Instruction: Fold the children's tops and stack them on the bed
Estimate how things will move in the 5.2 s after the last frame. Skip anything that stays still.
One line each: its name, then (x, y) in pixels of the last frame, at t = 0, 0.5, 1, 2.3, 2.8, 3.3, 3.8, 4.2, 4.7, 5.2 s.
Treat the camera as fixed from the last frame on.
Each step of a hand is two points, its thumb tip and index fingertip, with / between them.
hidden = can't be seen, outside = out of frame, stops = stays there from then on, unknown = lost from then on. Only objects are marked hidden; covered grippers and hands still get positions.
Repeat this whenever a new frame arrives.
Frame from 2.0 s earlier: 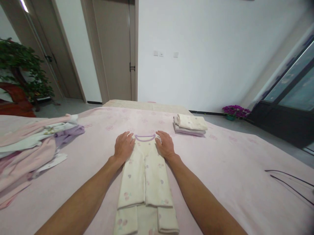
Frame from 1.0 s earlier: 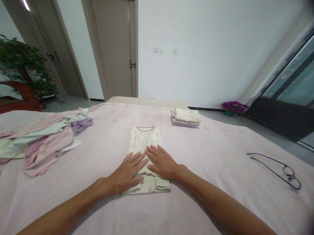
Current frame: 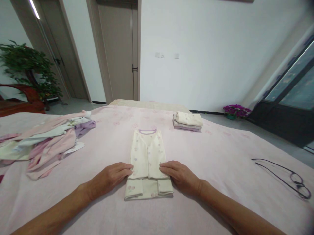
cream patterned top with purple collar: (148, 162) (148, 161) (148, 148) (148, 147) (148, 144) (149, 152) (147, 141) (145, 142) (146, 142) (146, 139)
left hand: (126, 175)/(132, 175) (130, 174)/(135, 173) (134, 149)/(131, 154) (131, 160)/(139, 147) (133, 150)/(138, 145) (134, 158)/(138, 151) (133, 141)/(133, 142) (132, 139)/(129, 137) (134, 140)/(133, 140) (130, 140)/(133, 138)
right hand: (167, 176)/(159, 170) (165, 180)/(157, 170) (162, 146)/(159, 148) (163, 166)/(160, 144) (162, 154)/(159, 143) (164, 156)/(160, 148) (161, 139)/(160, 141) (158, 136)/(160, 133) (158, 140)/(158, 140) (162, 139)/(159, 137)

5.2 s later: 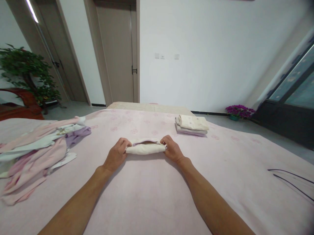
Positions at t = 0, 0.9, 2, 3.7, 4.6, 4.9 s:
cream patterned top with purple collar: (146, 148) (146, 150) (168, 131) (194, 117) (196, 120) (197, 119)
left hand: (127, 150)/(131, 147) (138, 162)/(141, 150) (123, 143)/(122, 138) (131, 147)/(131, 144) (133, 148)/(134, 148) (133, 148)/(135, 149)
right hand: (164, 147)/(161, 145) (157, 154)/(153, 154) (173, 129)/(171, 128) (192, 118)/(190, 114) (183, 117)/(185, 115) (186, 115)/(187, 114)

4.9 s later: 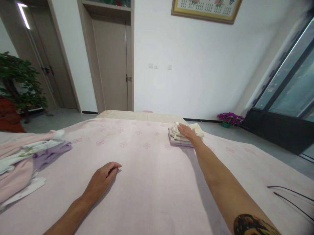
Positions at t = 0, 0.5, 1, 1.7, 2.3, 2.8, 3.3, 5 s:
white top with pink sleeves: (26, 149) (26, 149) outside (25, 169) (137, 222) (125, 220) (105, 217) hidden
left hand: (118, 168)/(121, 168) (110, 166)/(115, 162) (37, 150)/(30, 140) (85, 145)/(84, 134) (135, 192)/(139, 173) unknown
right hand: (179, 126)/(180, 124) (156, 166)/(157, 157) (156, 168)/(156, 159) (159, 167)/(157, 161) (169, 161)/(163, 159) (162, 171)/(159, 161) (146, 171)/(143, 157) (211, 115)/(206, 118)

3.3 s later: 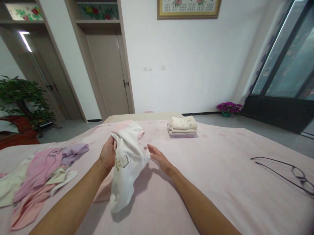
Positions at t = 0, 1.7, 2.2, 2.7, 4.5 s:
white top with pink sleeves: (128, 160) (134, 157) (147, 171) (150, 170) (152, 173)
left hand: (118, 131)/(128, 129) (74, 124)/(73, 124) (115, 143)/(114, 146) (142, 148)/(143, 144) (146, 151)/(144, 144)
right hand: (149, 154)/(146, 146) (182, 107)/(182, 110) (164, 136)/(165, 137) (165, 139)/(169, 140) (196, 144)/(198, 140)

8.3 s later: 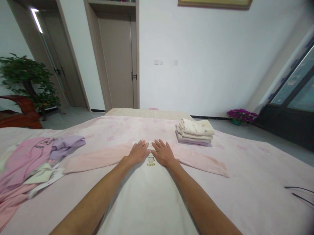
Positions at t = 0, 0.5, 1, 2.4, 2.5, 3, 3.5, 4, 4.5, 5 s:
left hand: (149, 149)/(149, 144) (147, 151)/(147, 146) (136, 204)/(145, 180) unknown
right hand: (152, 151)/(152, 143) (154, 149)/(154, 142) (154, 198)/(148, 176) (145, 167)/(148, 156) (146, 164)/(151, 153) (158, 153)/(162, 147) (155, 150)/(160, 142) (155, 150)/(161, 143) (155, 150)/(161, 143) (151, 154)/(151, 144)

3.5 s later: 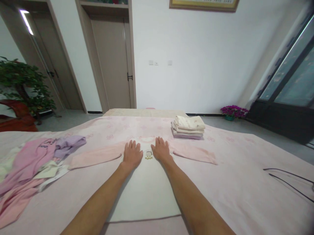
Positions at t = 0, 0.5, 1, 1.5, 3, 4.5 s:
left hand: (142, 151)/(140, 145) (138, 151)/(139, 144) (111, 152)/(112, 144) (98, 151)/(94, 146) (127, 154)/(127, 156) (125, 152)/(125, 155)
right hand: (153, 145)/(157, 138) (153, 145)/(158, 138) (153, 145)/(158, 138) (149, 148)/(149, 140) (150, 147)/(148, 144) (150, 148)/(149, 144)

